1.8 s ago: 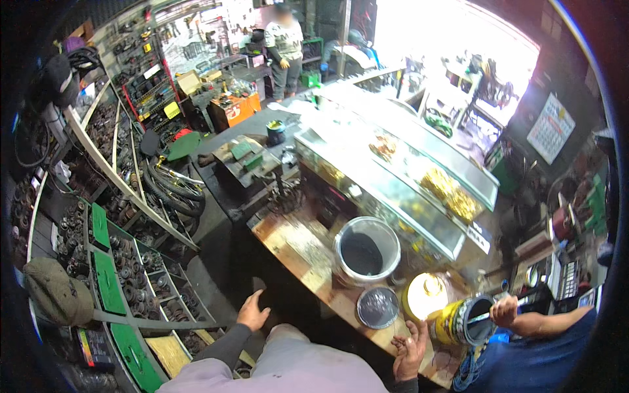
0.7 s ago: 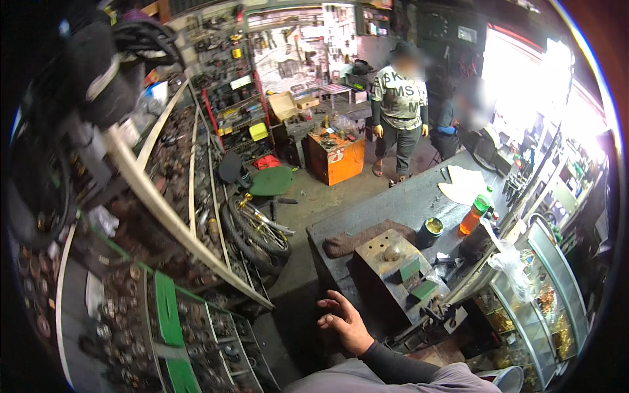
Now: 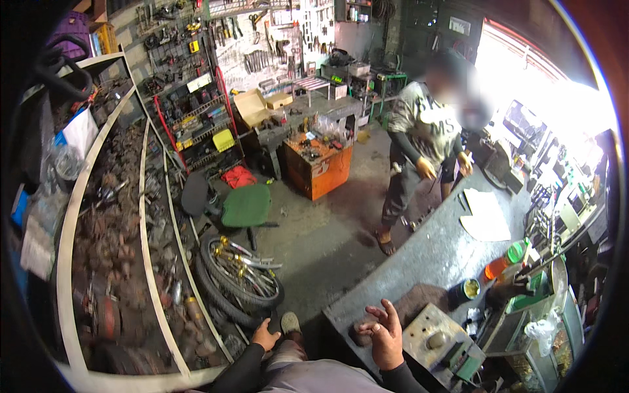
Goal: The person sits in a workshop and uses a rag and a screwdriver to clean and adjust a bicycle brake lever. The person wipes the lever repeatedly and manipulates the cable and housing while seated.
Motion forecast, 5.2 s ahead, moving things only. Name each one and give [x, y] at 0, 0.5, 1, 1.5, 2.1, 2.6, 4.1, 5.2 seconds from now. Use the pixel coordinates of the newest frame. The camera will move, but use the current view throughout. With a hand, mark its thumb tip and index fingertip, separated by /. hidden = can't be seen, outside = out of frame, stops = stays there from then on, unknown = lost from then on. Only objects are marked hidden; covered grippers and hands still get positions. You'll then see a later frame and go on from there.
small crumpled gray rag: hidden hidden hidden hidden hidden hidden [343, 184] [341, 157]
left hand: [279, 333]/[266, 318] [238, 281]/[229, 272] [239, 272]/[234, 273] [282, 188]/[278, 185] [311, 154]/[309, 154] [303, 142]/[303, 138] [349, 140]/[330, 166] [351, 159]/[343, 165]
right hand: [373, 324]/[382, 300] [334, 249]/[347, 232] [353, 232]/[367, 225] [385, 224]/[398, 223] [343, 234]/[353, 242] [334, 165]/[345, 174] [338, 181]/[338, 188] [332, 148]/[341, 153]

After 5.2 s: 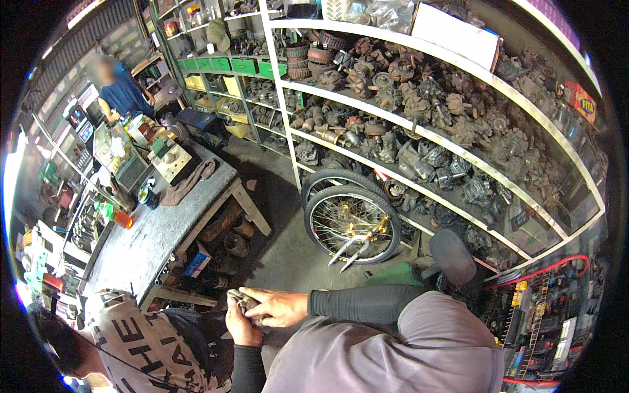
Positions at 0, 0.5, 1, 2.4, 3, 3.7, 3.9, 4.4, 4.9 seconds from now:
small crumpled gray rag: [244, 303] [268, 248] [242, 277] [235, 288] [255, 312] [243, 309] [240, 324] [258, 307] [227, 268]
left hand: [228, 297]/[240, 292] [181, 320]/[208, 271] [182, 327]/[195, 281] [259, 321]/[216, 279] [262, 308]/[249, 300] [233, 305]/[243, 306] [232, 318]/[235, 313] [240, 300]/[249, 301] [222, 302]/[242, 277]
right hand: [261, 321]/[245, 310] [266, 224]/[255, 233] [234, 260]/[229, 272] [233, 287]/[225, 282] [247, 307]/[248, 315] [255, 325]/[245, 315] [255, 321]/[250, 312] [273, 332]/[260, 331] [220, 269]/[221, 265]

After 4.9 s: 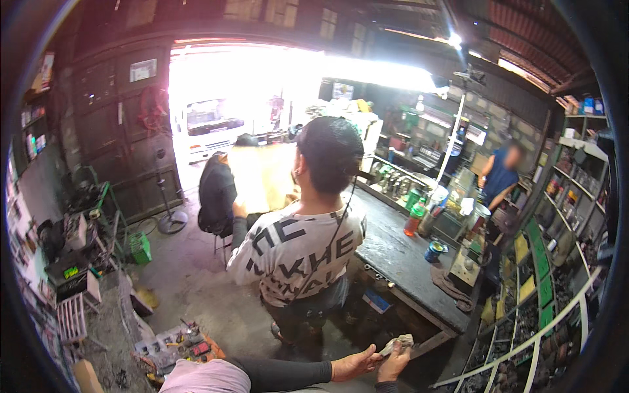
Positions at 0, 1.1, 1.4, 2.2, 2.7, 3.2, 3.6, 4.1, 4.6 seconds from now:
small crumpled gray rag: [398, 345] [365, 357] [368, 370] hidden hidden hidden [379, 382] [383, 384] [387, 386]
left hand: [373, 342]/[390, 358] [340, 341]/[361, 333] [368, 361]/[375, 351] [241, 386]/[229, 384] [254, 372]/[249, 369] outside outside outside outside
right hand: [399, 340]/[399, 339] [373, 356]/[367, 347] [366, 374]/[367, 365] outside outside outside [378, 388]/[378, 384] [379, 391]/[381, 387] [387, 392]/[389, 387]

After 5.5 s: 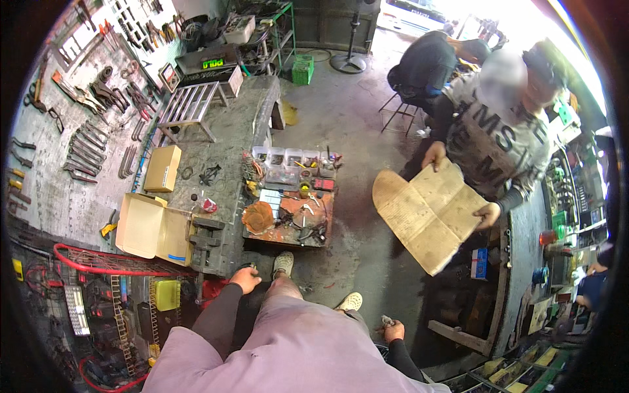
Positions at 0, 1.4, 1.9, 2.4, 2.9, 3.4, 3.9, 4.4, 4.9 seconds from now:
green swivel chair: hidden hidden hidden hidden hidden [304, 303] [291, 324] [304, 324] [314, 299]
left hand: [259, 279]/[255, 273] [260, 278]/[257, 272] [263, 343]/[259, 338] [257, 356]/[261, 347] [245, 355]/[253, 344] [258, 298]/[255, 296] [294, 300]/[294, 296] [316, 292]/[318, 286] [316, 282]/[322, 273]
right hand: [384, 323]/[388, 321] [353, 311]/[358, 315] [382, 331]/[385, 332] [373, 317]/[375, 317] [370, 320]/[371, 320] [349, 316]/[350, 319] [297, 327]/[300, 322] [324, 293]/[326, 292] [325, 273]/[328, 267]

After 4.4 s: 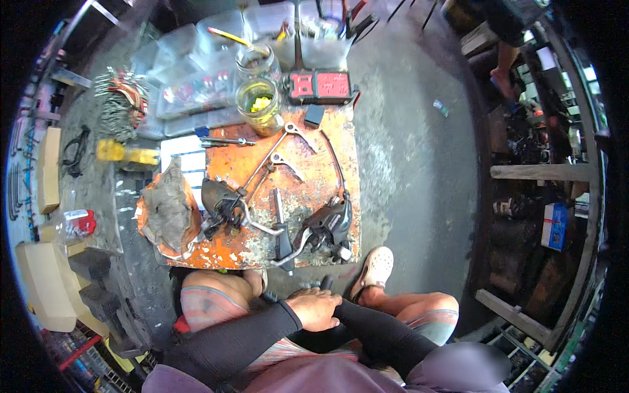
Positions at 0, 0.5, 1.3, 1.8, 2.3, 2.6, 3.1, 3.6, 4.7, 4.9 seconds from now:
large dirty brown-gray rag: [169, 209] [169, 209] [169, 209] [169, 209] [169, 209] [169, 209] [169, 209] [169, 209] [222, 190] [531, 283]
black brake lever with cable: [327, 224] [327, 224] [327, 224] [327, 224] [327, 224] [327, 224] [337, 183] [378, 279] [388, 263] [383, 292]
green swivel chair: [319, 339] [333, 327] stops
left hand: [335, 323]/[335, 303] [338, 338]/[348, 320] [291, 295]/[291, 280] [303, 275]/[305, 260] [332, 296]/[333, 279] [321, 302]/[322, 287] [348, 211]/[325, 160] [380, 309]/[392, 253] [392, 288]/[389, 240] [384, 325]/[396, 267]
right hand: [340, 287]/[343, 281] [344, 277]/[346, 261] [346, 276]/[346, 271] [321, 255]/[322, 249] [358, 291]/[356, 271] [366, 301]/[369, 282] [347, 305]/[352, 278] [381, 291]/[391, 269] [389, 182]/[358, 125] unknown

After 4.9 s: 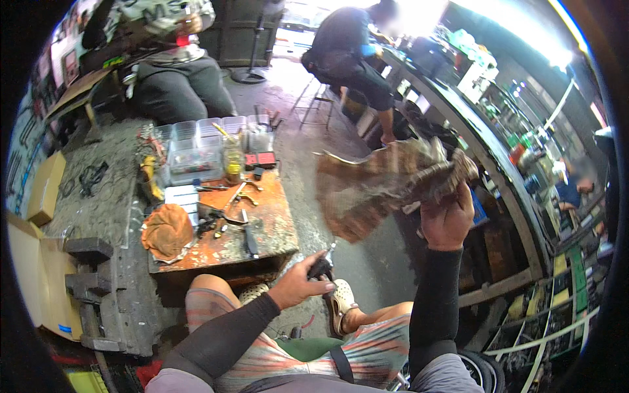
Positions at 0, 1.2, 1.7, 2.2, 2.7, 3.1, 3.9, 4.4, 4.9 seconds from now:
large dirty brown-gray rag: [383, 185] [326, 268] [342, 269] [337, 269] [330, 274] [362, 261] [337, 258] [328, 257] [342, 280]
black brake lever with cable: [320, 267] [332, 290] [325, 285] [330, 293] [330, 293] [331, 278] [320, 278] [306, 273] [309, 269]
left hand: [332, 287]/[324, 256] [339, 303]/[336, 270] [340, 298]/[333, 262] [339, 307]/[334, 280] [343, 302]/[335, 271] [337, 305]/[333, 261] [305, 263]/[329, 265] [287, 255]/[314, 256] [296, 256]/[322, 267]
right hand: [463, 181]/[451, 159] [340, 262]/[334, 257] [334, 276]/[336, 270] [333, 277]/[339, 271] [332, 284]/[334, 277] [366, 251]/[358, 253] [339, 272]/[344, 255] [328, 276]/[330, 265] [312, 295]/[314, 289]

